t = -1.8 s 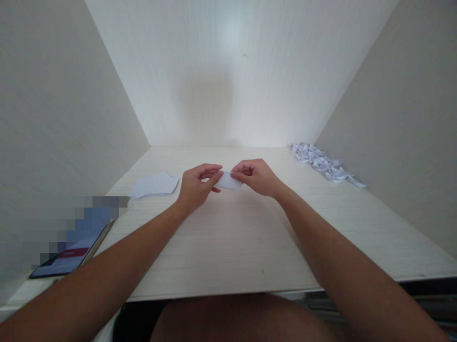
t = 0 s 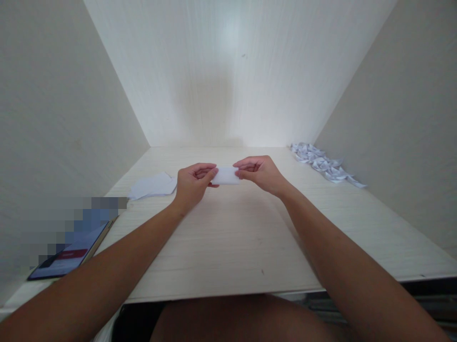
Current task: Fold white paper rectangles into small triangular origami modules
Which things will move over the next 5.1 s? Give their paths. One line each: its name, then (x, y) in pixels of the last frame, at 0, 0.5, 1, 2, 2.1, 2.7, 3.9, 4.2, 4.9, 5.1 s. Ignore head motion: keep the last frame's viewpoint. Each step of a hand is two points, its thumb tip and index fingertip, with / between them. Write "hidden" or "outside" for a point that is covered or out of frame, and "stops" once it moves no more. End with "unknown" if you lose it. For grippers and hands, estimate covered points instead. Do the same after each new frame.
small white paper rectangle: (226, 176) (227, 176) (231, 188) (231, 185) (232, 185) (233, 183) (229, 179) (229, 176) stops
left hand: (222, 168)/(216, 167) (223, 168)/(218, 168) (226, 178)/(226, 176) (233, 183)/(226, 180) (233, 182)/(226, 179) (228, 182)/(223, 171) (227, 182)/(222, 169) (228, 180)/(221, 165) (231, 186)/(225, 176) (234, 188)/(224, 183)
right hand: (233, 174)/(233, 167) (233, 171)/(232, 169) (230, 181)/(231, 185) (231, 179)/(235, 183) (231, 179)/(235, 183) (232, 179)/(237, 182) (230, 175)/(234, 179) (230, 173)/(234, 176) stops

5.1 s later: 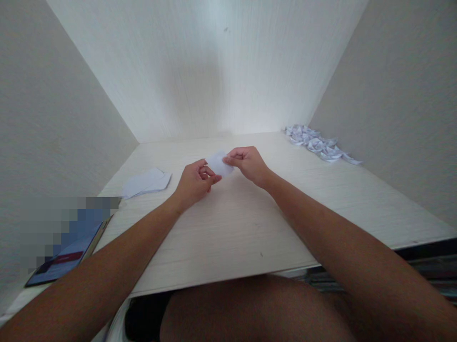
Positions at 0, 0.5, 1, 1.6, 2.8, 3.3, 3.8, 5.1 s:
small white paper rectangle: (220, 164) (223, 162) (231, 176) (230, 182) (231, 184) (228, 183) (230, 185) hidden
left hand: (228, 177)/(217, 173) (227, 179)/(218, 164) (223, 184)/(221, 175) (227, 186)/(223, 178) (243, 206)/(239, 201) (223, 183)/(223, 185) (222, 187)/(225, 181) (253, 268)/(250, 249)
right hand: (222, 159)/(225, 163) (225, 157)/(228, 160) (234, 172)/(237, 175) (225, 173)/(235, 176) (226, 172)/(229, 168) (226, 173)/(229, 166) unknown

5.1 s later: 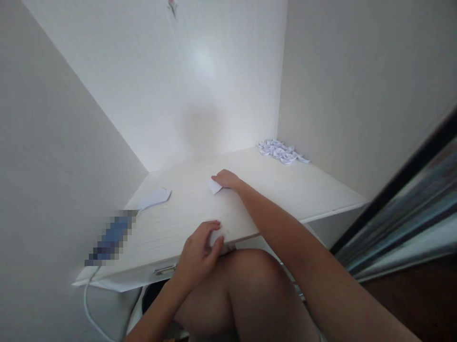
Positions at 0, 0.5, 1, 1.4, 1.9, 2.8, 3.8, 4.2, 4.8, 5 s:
small white paper rectangle: hidden (231, 260) hidden hidden hidden (203, 190) (217, 184) stops
left hand: (221, 238)/(221, 229) (226, 289)/(217, 267) unknown

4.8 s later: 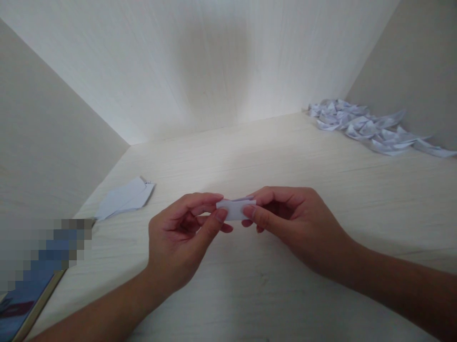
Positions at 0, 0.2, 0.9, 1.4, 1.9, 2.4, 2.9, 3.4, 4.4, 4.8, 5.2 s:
small white paper rectangle: (236, 210) (236, 211) (238, 216) (237, 216) (236, 215) (236, 218) (238, 221) (243, 227) (243, 232) (240, 231) (239, 234)
left hand: (226, 211)/(225, 199) (227, 211)/(224, 202) (230, 214)/(227, 205) (229, 212)/(228, 203) (231, 210)/(231, 203) (231, 213)/(231, 206) (232, 217)/(233, 210) (240, 226)/(237, 207) (240, 220)/(238, 223) (241, 221)/(238, 225) (239, 222)/(239, 234)
right hand: (239, 210)/(244, 218) (240, 209)/(247, 212) (239, 211)/(236, 207) (240, 210)/(235, 208) (241, 211)/(235, 207) (242, 213)/(234, 209) (241, 214)/(234, 213) (247, 215)/(251, 226) (237, 219)/(243, 230) (239, 221)/(243, 233) (237, 228)/(243, 241)

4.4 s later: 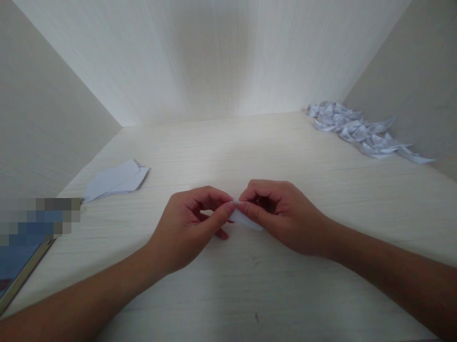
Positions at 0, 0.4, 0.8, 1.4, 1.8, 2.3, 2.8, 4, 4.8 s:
small white paper rectangle: (241, 217) (239, 216) (237, 218) (241, 217) (244, 214) (244, 216) (244, 213) (249, 237) (260, 204)
left hand: (240, 205)/(236, 208) (241, 206)/(237, 211) (238, 207)/(237, 219) (237, 209)/(229, 220) (237, 205)/(227, 223) (237, 204)/(224, 223) (238, 213)/(233, 233) (243, 223)/(230, 245) (227, 212)/(223, 230)
right hand: (237, 204)/(241, 216) (238, 206)/(241, 218) (236, 213)/(240, 225) (239, 204)/(241, 217) (240, 199)/(243, 214) (243, 200)/(244, 216) (243, 199)/(245, 216) (241, 217)/(248, 225) (254, 183)/(262, 197)

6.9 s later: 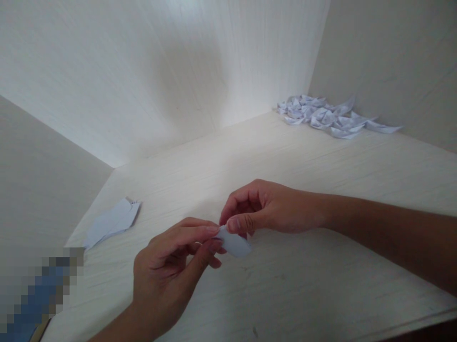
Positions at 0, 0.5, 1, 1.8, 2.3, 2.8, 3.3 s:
small white paper rectangle: (233, 241) (235, 236) (235, 237) (220, 243) (215, 239) (215, 244) (217, 244)
left hand: (214, 243)/(222, 234) (215, 240)/(223, 245) (222, 248)/(225, 242) (213, 231)/(211, 218) (208, 225)/(202, 220) (200, 234)/(210, 230) (196, 242)/(212, 239)
right hand: (221, 232)/(224, 232) (222, 226)/(220, 225) (240, 220)/(234, 221) (231, 247)/(228, 244) (229, 249)/(227, 252) (228, 247)/(220, 245) (224, 244)/(225, 242)

